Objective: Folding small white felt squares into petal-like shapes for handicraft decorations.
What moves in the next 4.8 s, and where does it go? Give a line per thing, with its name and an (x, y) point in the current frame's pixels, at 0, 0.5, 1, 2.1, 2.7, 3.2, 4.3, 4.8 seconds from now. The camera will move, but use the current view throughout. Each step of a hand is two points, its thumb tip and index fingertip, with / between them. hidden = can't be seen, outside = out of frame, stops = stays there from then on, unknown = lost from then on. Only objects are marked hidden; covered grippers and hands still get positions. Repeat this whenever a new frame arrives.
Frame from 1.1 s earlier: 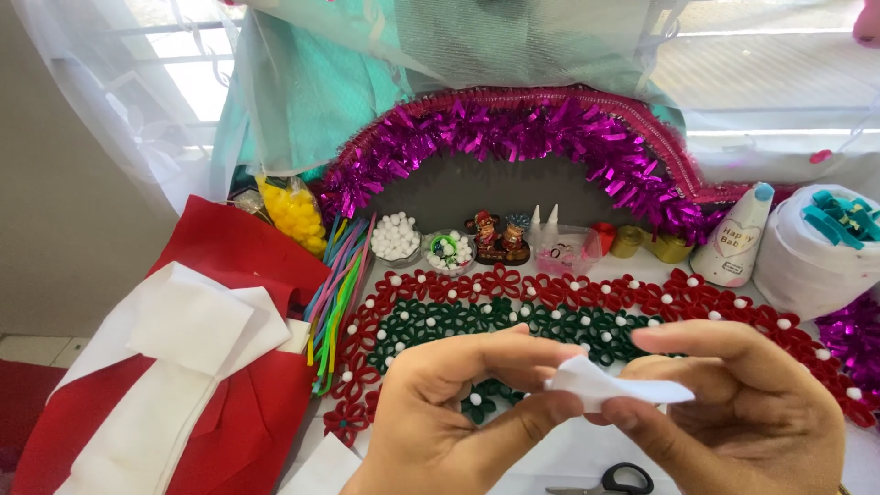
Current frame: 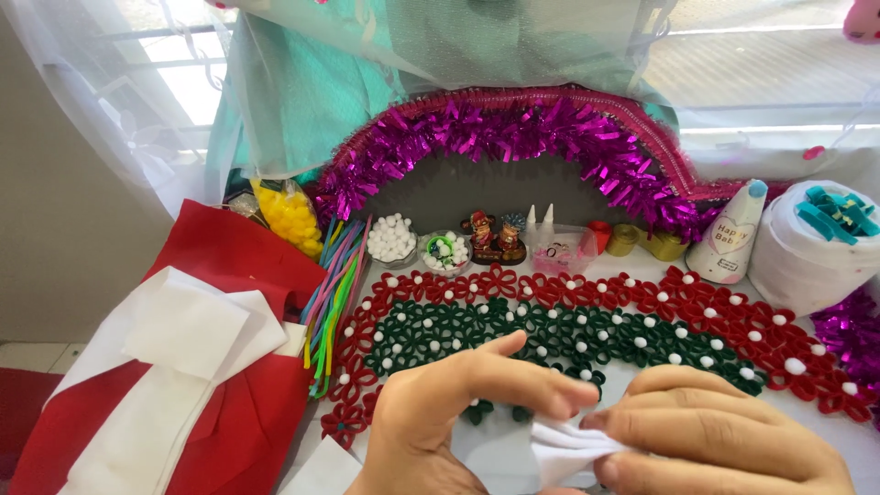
small white felt square: (572, 448) (592, 451) (604, 413) (606, 398) (590, 378) (583, 457) (591, 436) (601, 397)
left hand: (557, 482)/(552, 420) (586, 470)/(560, 443) (562, 414)/(574, 415) (576, 419)/(586, 394) (566, 382)/(577, 374) (599, 456)/(573, 420) (595, 442)/(580, 424) (628, 483)/(547, 397)
right hand: outside/(601, 478) outside/(620, 474) (609, 424)/(635, 369) (623, 444)/(629, 380) (604, 392)/(616, 369) (563, 436)/(572, 410) (594, 442)/(589, 397) (588, 440)/(648, 396)

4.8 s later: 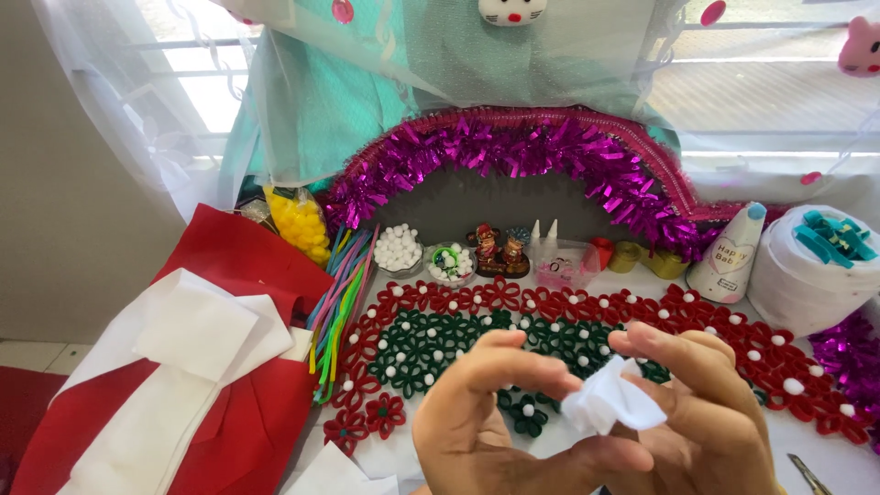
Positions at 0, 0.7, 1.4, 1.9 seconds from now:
small white felt square: (612, 399) (620, 411) (622, 364) (613, 408)
left hand: (640, 475)/(561, 396) (613, 415)/(586, 377) (590, 398)/(564, 342) (573, 400)/(572, 383)
right hand: (598, 443)/(655, 400) (574, 402)/(654, 398) (650, 386)/(660, 375) (594, 424)/(611, 375)

